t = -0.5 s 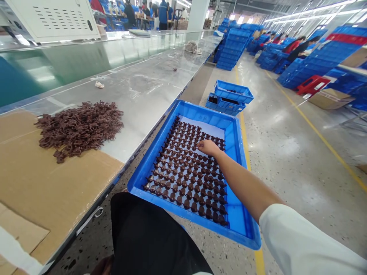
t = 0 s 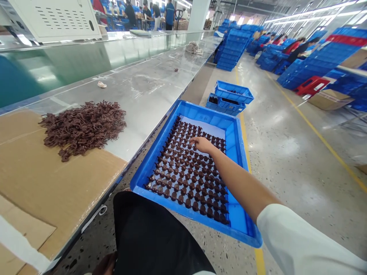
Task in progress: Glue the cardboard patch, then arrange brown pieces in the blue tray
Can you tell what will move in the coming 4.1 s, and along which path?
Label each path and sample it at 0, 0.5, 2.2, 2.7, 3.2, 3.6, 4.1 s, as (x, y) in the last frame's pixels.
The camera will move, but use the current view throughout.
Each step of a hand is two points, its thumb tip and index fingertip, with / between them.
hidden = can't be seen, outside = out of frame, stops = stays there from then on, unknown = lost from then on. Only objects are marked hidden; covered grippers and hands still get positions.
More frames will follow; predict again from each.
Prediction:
small glossy brown piece: hidden hidden (218, 148) (211, 146) (205, 145) (202, 148) (200, 150)
right hand: (198, 145)/(187, 141) (198, 147)/(187, 141) (221, 149)/(217, 150) (213, 147)/(209, 148) (206, 146)/(203, 144) (204, 148)/(202, 147) (202, 150)/(200, 149)

